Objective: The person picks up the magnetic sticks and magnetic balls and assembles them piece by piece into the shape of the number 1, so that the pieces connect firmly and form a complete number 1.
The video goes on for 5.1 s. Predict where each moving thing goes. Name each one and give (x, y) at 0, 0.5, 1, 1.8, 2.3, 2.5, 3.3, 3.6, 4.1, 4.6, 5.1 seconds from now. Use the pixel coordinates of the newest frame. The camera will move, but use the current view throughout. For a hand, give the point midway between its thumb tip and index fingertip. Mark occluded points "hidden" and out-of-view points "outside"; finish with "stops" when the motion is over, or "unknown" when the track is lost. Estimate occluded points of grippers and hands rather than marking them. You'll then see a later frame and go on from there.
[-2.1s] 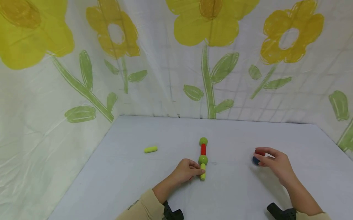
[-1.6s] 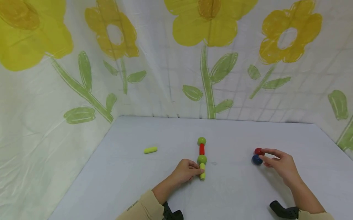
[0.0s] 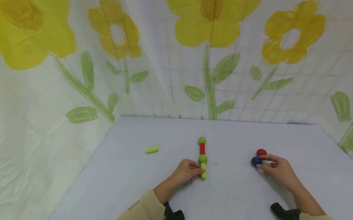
blue magnetic ball: (256, 162) (256, 162) (255, 162) (250, 168) (232, 177) (227, 178) (208, 184) (206, 185) stops
right hand: (256, 161) (255, 162) (254, 163) (252, 168) (232, 175) (226, 177) (207, 183) (204, 184) stops

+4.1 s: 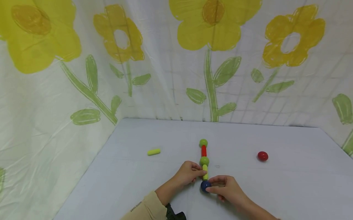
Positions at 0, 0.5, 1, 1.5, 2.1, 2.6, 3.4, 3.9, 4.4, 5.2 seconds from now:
left hand: (203, 173) (203, 173) (203, 173) (204, 173) (204, 173) (200, 168) (185, 156) (168, 147) (152, 147) (151, 153)

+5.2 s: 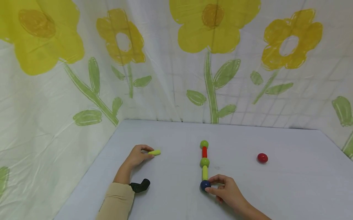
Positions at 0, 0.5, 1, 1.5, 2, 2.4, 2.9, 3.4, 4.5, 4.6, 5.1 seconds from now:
blue magnetic ball: (206, 186) (206, 186) (205, 186) (206, 186) (206, 186) (205, 186) (205, 184) (205, 179) (204, 172) stops
yellow-green magnetic stick: (154, 153) (154, 152) (158, 151) (161, 149) (166, 151) (167, 149) (168, 145) (172, 145) (183, 156) (184, 158) (190, 167)
magnetic chain of green balls and sticks: (205, 163) (205, 163) (205, 163) (205, 163) (205, 163) (205, 163) (205, 161) (204, 158) (203, 152) stops
left hand: (151, 153) (151, 153) (155, 152) (158, 150) (163, 152) (164, 151) (165, 147) (170, 148) (181, 156) (183, 158) (188, 167)
right hand: (204, 185) (204, 185) (204, 185) (204, 185) (204, 185) (204, 185) (204, 183) (204, 179) (203, 171) stops

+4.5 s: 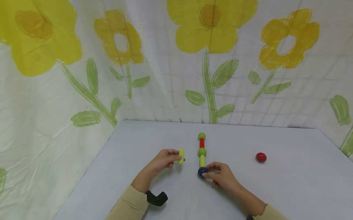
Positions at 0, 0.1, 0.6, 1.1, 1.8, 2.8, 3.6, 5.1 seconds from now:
yellow-green magnetic stick: (181, 156) (183, 158) (188, 167) (194, 177) (197, 180) (199, 182) (203, 183) (203, 183)
left hand: (180, 157) (181, 159) (187, 167) (193, 177) (196, 179) (195, 182) (201, 182) (201, 182)

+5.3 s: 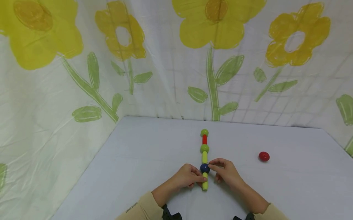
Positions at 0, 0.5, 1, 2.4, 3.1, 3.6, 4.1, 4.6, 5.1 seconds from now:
right hand: (207, 164) (219, 155) (229, 150) (261, 147) (265, 151) (264, 154) stops

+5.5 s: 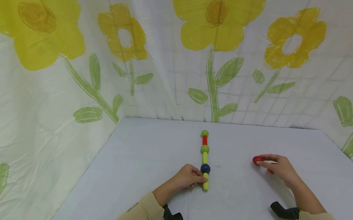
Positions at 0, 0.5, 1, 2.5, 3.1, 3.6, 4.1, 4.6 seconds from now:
red magnetic ball: (258, 160) (249, 165) (238, 171) (211, 194) (207, 195) stops
right hand: (257, 160) (247, 165) (236, 170) (209, 192) (205, 194) stops

